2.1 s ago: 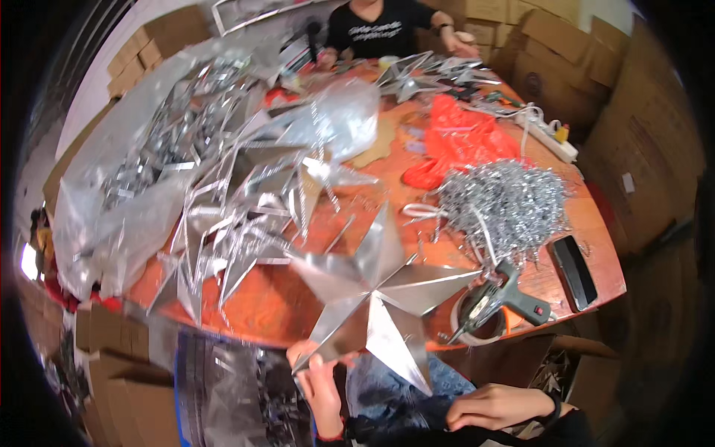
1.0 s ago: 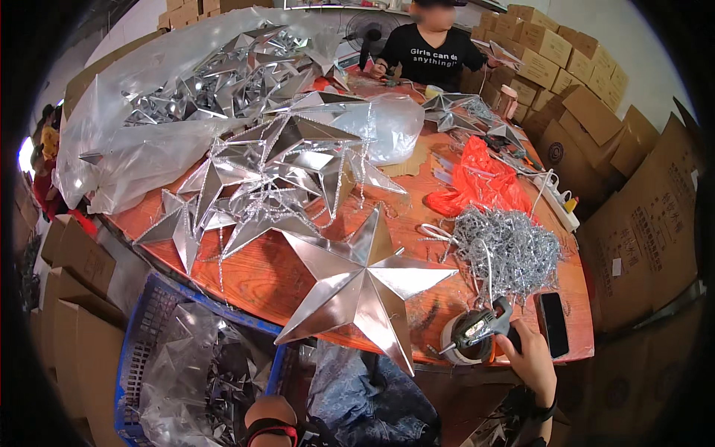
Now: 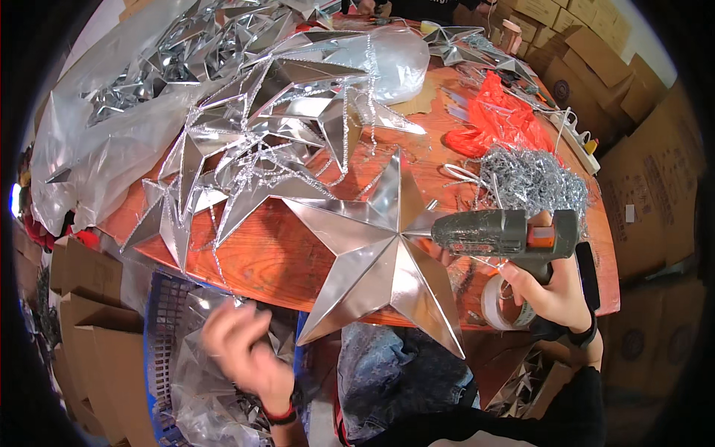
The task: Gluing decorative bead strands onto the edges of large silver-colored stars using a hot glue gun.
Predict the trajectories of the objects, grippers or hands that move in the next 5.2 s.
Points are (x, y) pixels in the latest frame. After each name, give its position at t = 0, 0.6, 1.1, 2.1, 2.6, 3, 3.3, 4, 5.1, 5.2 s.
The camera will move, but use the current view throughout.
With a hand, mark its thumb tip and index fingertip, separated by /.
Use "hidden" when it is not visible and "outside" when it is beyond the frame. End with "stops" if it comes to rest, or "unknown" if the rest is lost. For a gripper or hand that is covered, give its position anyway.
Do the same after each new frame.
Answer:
dark green hot glue gun: (508, 237) (503, 234) (536, 283) (536, 329) (543, 347) (542, 348) (543, 305) (523, 293) (520, 287) (520, 287)
silver bead strand: hidden hidden hidden hidden hidden hidden hidden hidden (517, 137) (531, 132)
left hand: (257, 353)/(251, 324) (288, 296)/(294, 278) (287, 298)/(292, 278) (283, 298)/(286, 277) (282, 293)/(285, 275) (279, 295)/(283, 277) (280, 293)/(280, 277) (291, 318)/(293, 308) (273, 333)/(273, 315) (272, 333)/(268, 313)
right hand: (503, 277)/(509, 244) (497, 272)/(505, 242) (532, 316)/(534, 277) (533, 361)/(541, 316) (538, 374)/(551, 334) (536, 375)/(550, 334) (544, 335)/(549, 306) (538, 293)/(538, 283) (541, 128)/(540, 124) (553, 118)/(552, 113)

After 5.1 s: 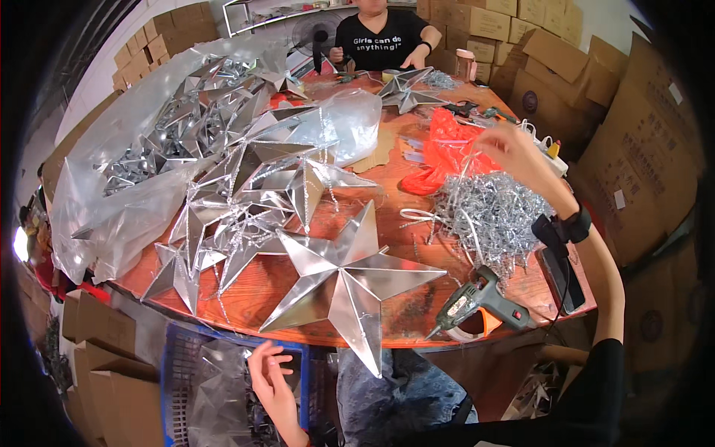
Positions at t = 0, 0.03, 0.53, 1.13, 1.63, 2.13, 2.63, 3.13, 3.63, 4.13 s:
silver bead strand: (466, 165) (476, 158) (528, 131) (522, 294) (466, 394) (457, 373) (475, 388) (455, 373) (443, 434) (447, 425)
left hand: (274, 356)/(273, 342) (273, 355)/(270, 340) (268, 363)/(261, 345) outside/(295, 420) (439, 423)/(430, 429) (411, 418)/(411, 423) (423, 414)/(428, 404) (348, 412)/(351, 410) (305, 403)/(275, 374) outside/(446, 411)
right hand: (486, 150)/(486, 147) (493, 138)/(493, 134) (541, 106)/(531, 106) (544, 286)/(544, 286) (501, 369)/(500, 362) (516, 318)/(506, 321) (523, 356)/(516, 352) (570, 302)/(571, 307) (550, 410)/(520, 416) (470, 429)/(452, 432)

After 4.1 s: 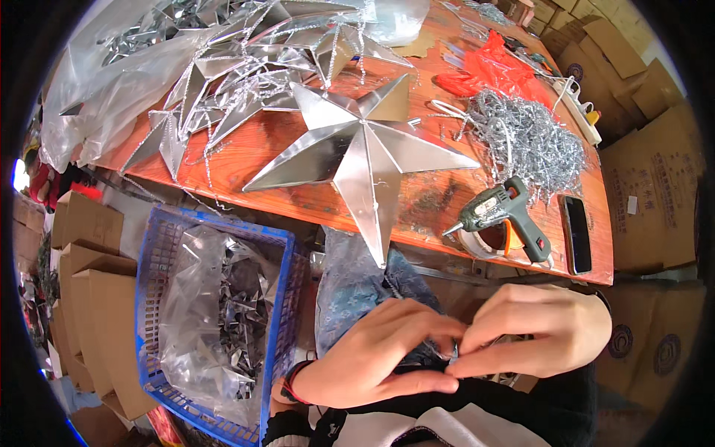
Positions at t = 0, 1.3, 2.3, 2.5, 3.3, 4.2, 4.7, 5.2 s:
silver bead strand: (454, 352) (445, 319) (459, 304) (421, 262) (392, 214) stops
left hand: (447, 393)/(452, 333) (448, 331)/(442, 315) (432, 331)/(425, 329) (400, 341)/(395, 338) (411, 334)/(401, 333) (411, 331)/(404, 330) (412, 330)/(405, 330) (407, 326)/(400, 336)
right hand: (482, 363)/(465, 361) (465, 321)/(458, 305) (491, 285)/(490, 269) (468, 174)/(457, 157) (389, 124)/(385, 114) (394, 130)/(393, 119) (391, 134)/(389, 124) (391, 133)/(389, 124)

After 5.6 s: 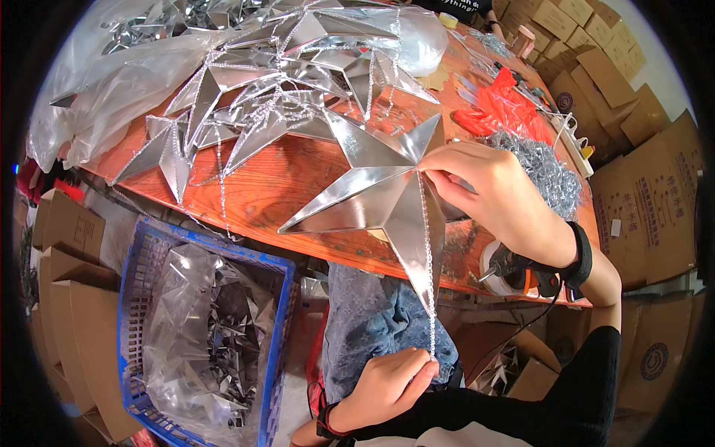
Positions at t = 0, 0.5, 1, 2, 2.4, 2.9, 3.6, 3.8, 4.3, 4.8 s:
large silver star: (417, 168) (417, 168) (417, 168) (420, 165) (414, 169) (328, 178) (408, 180) (411, 181) (409, 186) (407, 191)
dark green hot glue gun: (508, 261) (508, 261) (508, 261) (508, 261) (508, 261) (518, 253) (599, 233) (564, 217) (513, 201) (509, 198)
silver bead strand: (430, 263) (430, 261) (429, 257) (412, 244) (395, 248) (280, 256) (334, 237) (337, 236) (343, 245) (342, 250)
left hand: (434, 367)/(424, 369) (432, 363)/(423, 366) (426, 356)/(420, 363) (436, 293)/(393, 256) (414, 276)/(376, 253) (293, 298)/(254, 264) (343, 272)/(319, 232) (348, 272)/(319, 231) (308, 291)/(320, 290) (306, 289)/(318, 298)
right hand: (441, 182)/(442, 175) (440, 181)/(444, 173) (441, 180)/(447, 176) (569, 289)/(561, 300) (554, 273)/(550, 286) (527, 278)/(542, 253) (591, 258)/(585, 247) (565, 243)/(559, 235) (519, 226)/(511, 214) (516, 223)/(505, 228)

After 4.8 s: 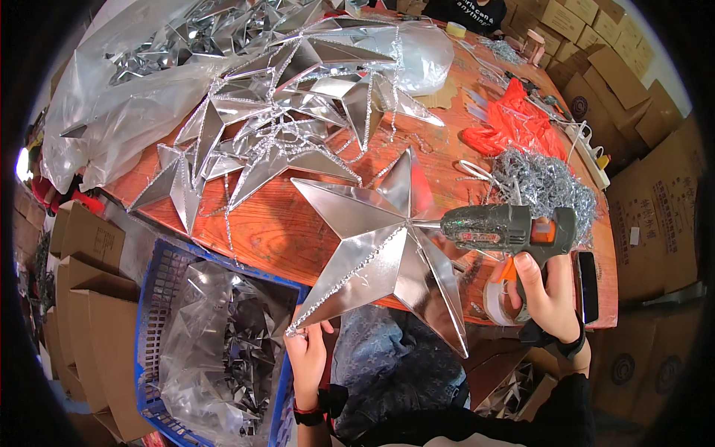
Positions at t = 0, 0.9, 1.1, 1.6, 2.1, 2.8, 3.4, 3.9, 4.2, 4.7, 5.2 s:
dark green hot glue gun: (509, 231) (534, 283) (534, 284) (544, 306) (553, 344) (547, 345) (534, 283) stops
silver bead strand: hidden hidden hidden hidden hidden hidden hidden hidden (528, 209) (579, 161) (622, 147)
left hand: (312, 314)/(324, 323) (318, 315)/(319, 330) (317, 314)/(318, 331) (314, 312)/(316, 329) (321, 310)/(328, 318) (320, 310)/(330, 317) (317, 309)/(331, 310) (322, 308)/(335, 309) (311, 312)/(324, 313) (331, 328)/(332, 325) (357, 346)/(361, 342)
right hand: (515, 258)/(505, 262) (524, 315)/(537, 281) (524, 315)/(537, 280) (533, 338)/(541, 299) (545, 360)/(556, 334) (542, 367)/(549, 333) (536, 302)/(545, 287) (560, 216)/(562, 209) (533, 209)/(534, 197) (595, 149)/(595, 147) (642, 136)/(633, 126)

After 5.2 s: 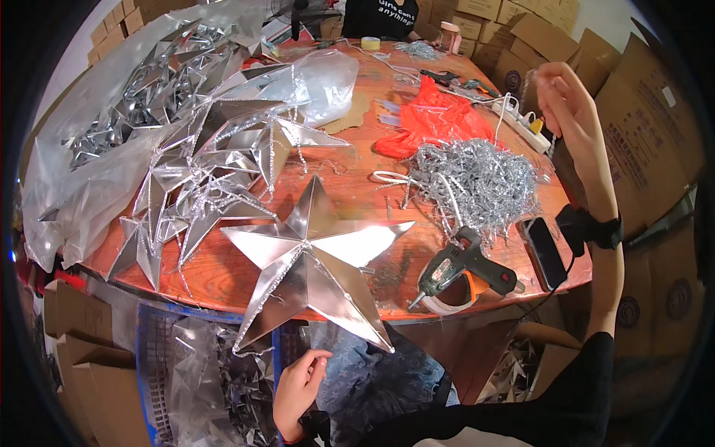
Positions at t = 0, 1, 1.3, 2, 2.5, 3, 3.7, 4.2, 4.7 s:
silver bead strand: (525, 103) (504, 129) (520, 113) (431, 422) (392, 391) (376, 377) (409, 399) (419, 393) (421, 395)
left hand: (323, 362)/(327, 358) (340, 364)/(344, 357) (337, 367)/(341, 361) outside/(439, 396) (329, 428)/(332, 429) (261, 423)/(270, 413) (365, 444)/(369, 394) (425, 400)/(408, 383) (418, 394)/(406, 385)
right hand: (544, 82)/(533, 77) (544, 93)/(538, 85) (534, 90)/(530, 87) (466, 411)/(464, 403) (476, 362)/(458, 356) (490, 309)/(477, 315) (457, 393)/(445, 394) (441, 396)/(428, 393) (440, 394)/(434, 387)

